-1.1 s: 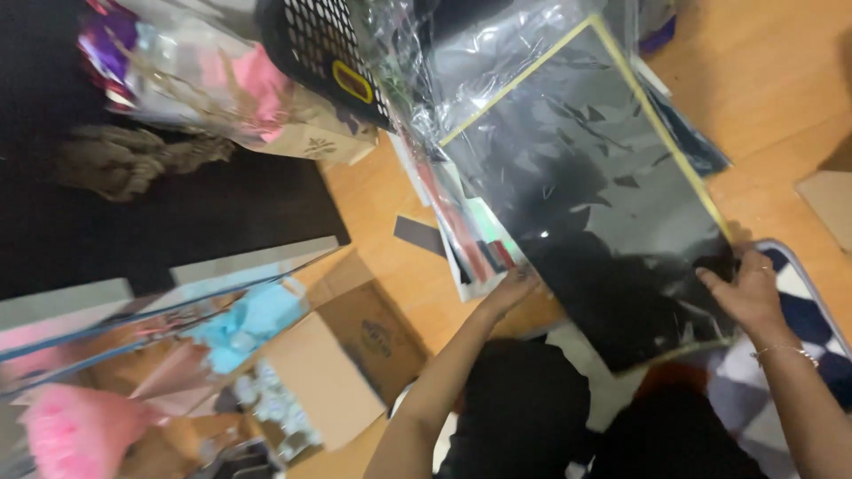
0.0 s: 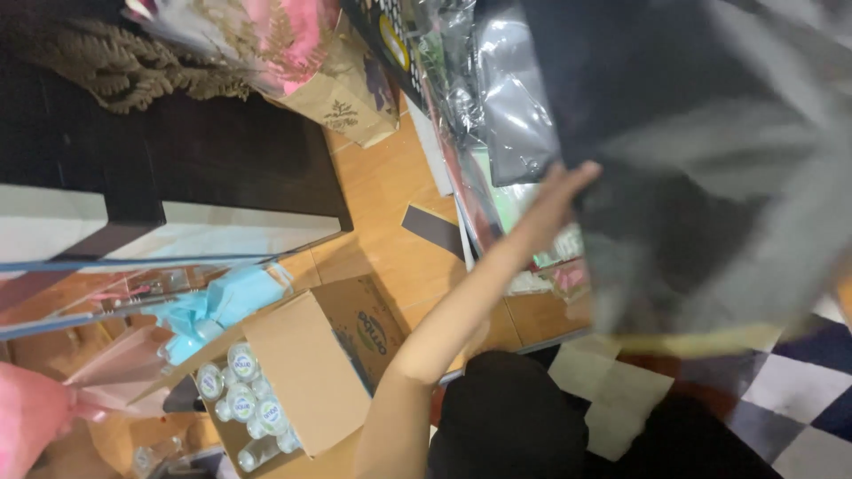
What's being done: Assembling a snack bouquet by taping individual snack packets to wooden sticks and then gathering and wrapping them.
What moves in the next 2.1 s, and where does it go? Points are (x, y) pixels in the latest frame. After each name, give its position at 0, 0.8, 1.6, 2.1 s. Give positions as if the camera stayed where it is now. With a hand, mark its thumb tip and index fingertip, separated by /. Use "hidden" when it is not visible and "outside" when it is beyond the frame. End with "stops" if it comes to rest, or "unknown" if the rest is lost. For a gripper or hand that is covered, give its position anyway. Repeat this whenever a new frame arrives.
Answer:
black gold-edged wrapping sheet: (699, 166) (591, 81) (541, 101) (530, 105)
dark blue wrapping paper pack: (728, 152) (728, 152) (621, 166) (598, 174)
pink wrapping paper pack: (570, 279) (570, 279) (570, 279) (653, 204)
left hand: (596, 163)/(590, 156) (509, 169)/(484, 158) (591, 190)/(575, 211) (565, 189)/(562, 198)
right hand: (779, 109)/(806, 49) (738, 209)/(794, 197) (611, 195)/(605, 175) (686, 236)/(693, 231)

